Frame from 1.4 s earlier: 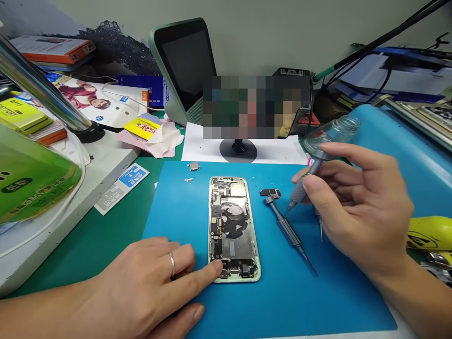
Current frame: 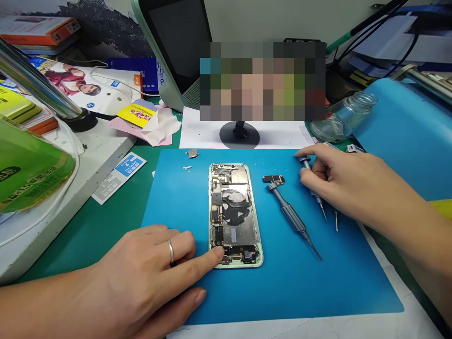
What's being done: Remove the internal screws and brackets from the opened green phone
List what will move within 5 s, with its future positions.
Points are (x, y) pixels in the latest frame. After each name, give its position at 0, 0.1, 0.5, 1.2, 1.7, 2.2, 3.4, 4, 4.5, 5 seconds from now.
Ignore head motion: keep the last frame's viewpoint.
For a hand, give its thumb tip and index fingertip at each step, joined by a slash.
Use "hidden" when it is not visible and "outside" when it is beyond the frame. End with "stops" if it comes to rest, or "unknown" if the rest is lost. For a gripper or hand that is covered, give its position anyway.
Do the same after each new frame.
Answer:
small black vibration motor module: (273, 179) (273, 179) (273, 179) (276, 174) (246, 225) (249, 247) (233, 250) (227, 251) stops
left hand: (198, 287)/(223, 254) (200, 286)/(225, 253) (202, 282)/(222, 258) (197, 285)/(221, 256) (223, 258)/(227, 228) (244, 263)/(239, 248) (221, 266)/(223, 256) (221, 272)/(238, 252) stops
right hand: (297, 169)/(301, 160) (294, 170)/(303, 161) (285, 185)/(272, 171) (287, 170)/(280, 175) (265, 232)/(261, 232) (302, 280)/(257, 261) unknown

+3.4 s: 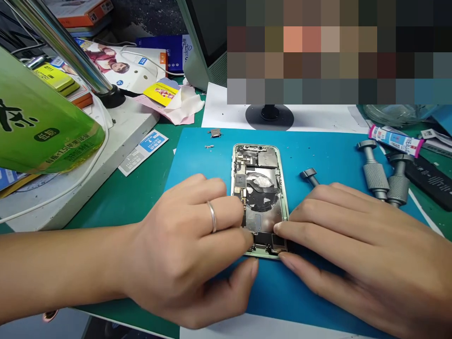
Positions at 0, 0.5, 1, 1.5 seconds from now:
small black vibration motor module: (260, 239) (251, 240) stops
left hand: (249, 252)/(250, 242) (246, 259)/(267, 242) stops

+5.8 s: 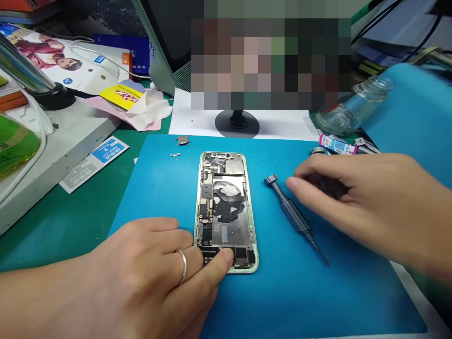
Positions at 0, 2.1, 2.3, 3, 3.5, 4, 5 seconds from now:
light silver precision screwdriver: hidden (328, 177) (328, 177) (328, 177) (328, 177) (321, 172) (332, 108)
dark gray precision screwdriver: hidden (338, 165) (356, 149) (361, 146) (336, 183) hidden hidden
right hand: (288, 178)/(299, 187) (339, 154)/(353, 111) (338, 168)/(396, 88) (350, 146)/(392, 91) (317, 156)/(315, 147) (308, 171)/(296, 142) (307, 135)/(357, 88)

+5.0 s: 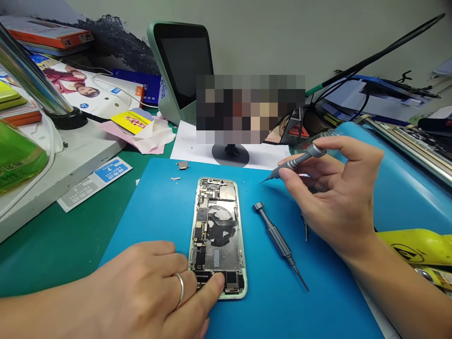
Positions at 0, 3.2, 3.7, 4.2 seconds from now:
left hand: (202, 297)/(222, 286) (208, 266)/(213, 273) (208, 267)/(214, 274) (205, 268)/(211, 276)

